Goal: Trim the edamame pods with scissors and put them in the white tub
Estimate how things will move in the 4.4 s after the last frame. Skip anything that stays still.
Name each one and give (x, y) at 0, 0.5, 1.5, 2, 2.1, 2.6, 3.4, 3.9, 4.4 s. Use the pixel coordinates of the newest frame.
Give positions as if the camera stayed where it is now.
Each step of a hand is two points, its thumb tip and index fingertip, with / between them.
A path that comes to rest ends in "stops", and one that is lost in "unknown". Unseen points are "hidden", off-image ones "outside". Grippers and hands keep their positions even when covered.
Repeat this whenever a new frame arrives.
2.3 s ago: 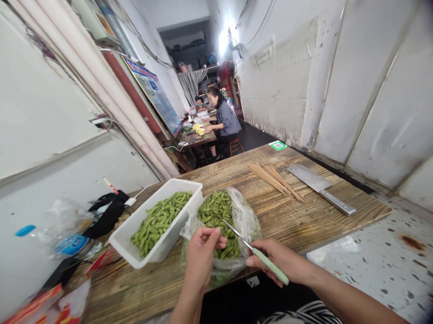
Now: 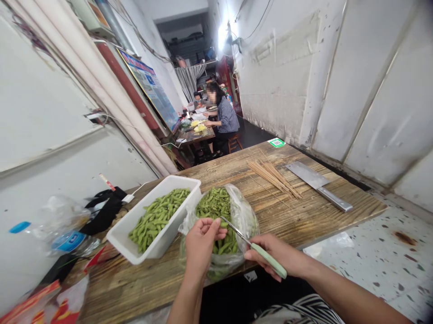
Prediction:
green edamame pod: hidden hidden hidden hidden hidden (221, 229) (223, 237) (212, 229) (215, 223)
left hand: (222, 218)/(215, 222) (221, 219)/(218, 212) (216, 222)/(214, 220) (212, 231)/(214, 233) (224, 247)/(226, 254) (225, 228)/(228, 233) (231, 231)/(228, 239) (218, 224)/(215, 225) (216, 225)/(211, 228)
right hand: (243, 254)/(254, 259) (246, 252)/(248, 254) (241, 258)/(251, 257) (245, 254)/(248, 250) (245, 255)/(249, 250) (248, 268)/(253, 262) (246, 259)/(254, 265) (245, 258)/(250, 258) (244, 262)/(253, 262)

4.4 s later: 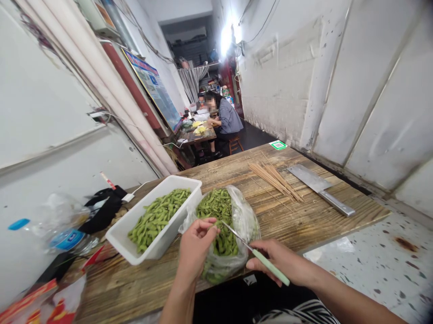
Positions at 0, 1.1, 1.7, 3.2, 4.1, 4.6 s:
green edamame pod: (216, 224) (226, 233) hidden hidden hidden hidden
left hand: (218, 226)/(212, 229) (230, 230)/(229, 236) (157, 213)/(149, 213) (221, 222)/(221, 225) (224, 223)/(221, 229) (226, 225)/(221, 225)
right hand: (245, 265)/(255, 265) (248, 269)/(250, 265) (248, 258)/(250, 258) (245, 257)/(247, 259) (246, 258)/(250, 261) (248, 266)/(250, 263)

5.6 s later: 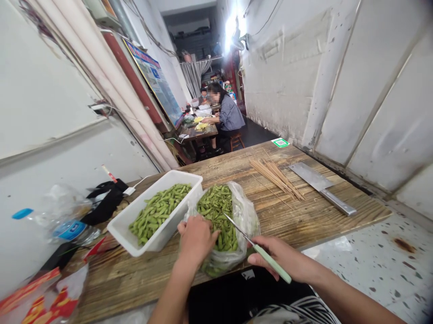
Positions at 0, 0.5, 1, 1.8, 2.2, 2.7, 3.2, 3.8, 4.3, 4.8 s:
green edamame pod: hidden hidden hidden hidden hidden hidden (221, 222) (224, 232) stops
left hand: (219, 229)/(214, 234) (228, 224)/(229, 225) (227, 222)/(224, 223) (229, 220)/(224, 222) (179, 205)/(175, 204) (213, 233)/(213, 236) (226, 220)/(223, 220) (230, 222)/(228, 226) (230, 223)/(228, 229) (232, 223)/(226, 231)

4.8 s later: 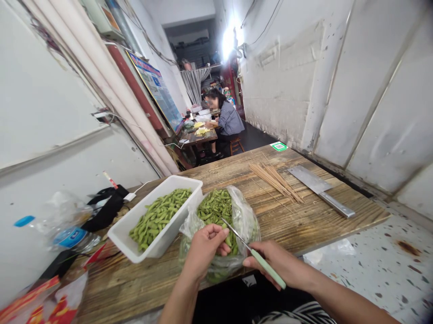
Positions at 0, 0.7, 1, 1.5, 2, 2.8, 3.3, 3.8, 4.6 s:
green edamame pod: (225, 237) (222, 225) (220, 226) hidden hidden hidden hidden hidden hidden
green edamame pod: hidden hidden hidden hidden (218, 226) (222, 237) (210, 218) (221, 224) (225, 227)
left hand: (232, 227)/(226, 235) (222, 222)/(213, 231) (217, 221)/(210, 229) (219, 226)/(226, 227) (222, 227)/(226, 227) (225, 227)/(226, 231) (220, 222)/(217, 225) (223, 224)/(218, 225) (227, 227)/(226, 232)
right hand: (242, 265)/(254, 266) (244, 261)/(253, 268) (243, 259)/(253, 266) (246, 256)/(249, 259) (249, 260)/(251, 260) (242, 260)/(253, 264) (247, 256)/(251, 262) (244, 257)/(253, 264) (243, 258)/(252, 263)

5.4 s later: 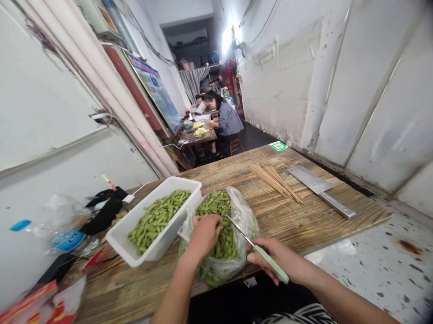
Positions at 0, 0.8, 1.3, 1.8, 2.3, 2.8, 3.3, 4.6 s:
green edamame pod: hidden (221, 233) (212, 223) (219, 227) hidden hidden hidden hidden
left hand: (220, 227)/(223, 227) (226, 233)/(224, 232) (220, 223)/(213, 225) (223, 224)/(214, 229) (185, 213)/(180, 217) (211, 245)/(221, 247) unknown
right hand: (246, 257)/(249, 258) (241, 265)/(253, 268) (244, 264)/(251, 267) (242, 262)/(251, 267) (243, 261)/(251, 264) (243, 262)/(248, 263) (247, 265)/(247, 263) (242, 261)/(251, 266)

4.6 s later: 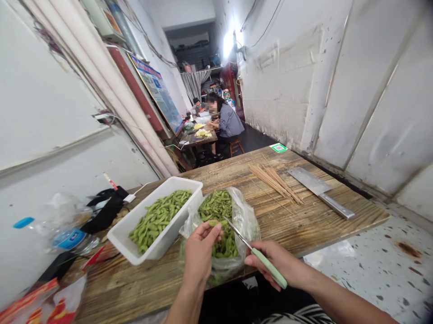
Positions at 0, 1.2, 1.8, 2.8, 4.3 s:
left hand: (222, 224)/(218, 222) (163, 214)/(160, 209) (223, 230)/(225, 232) (227, 230)/(223, 232) (225, 240)/(225, 245)

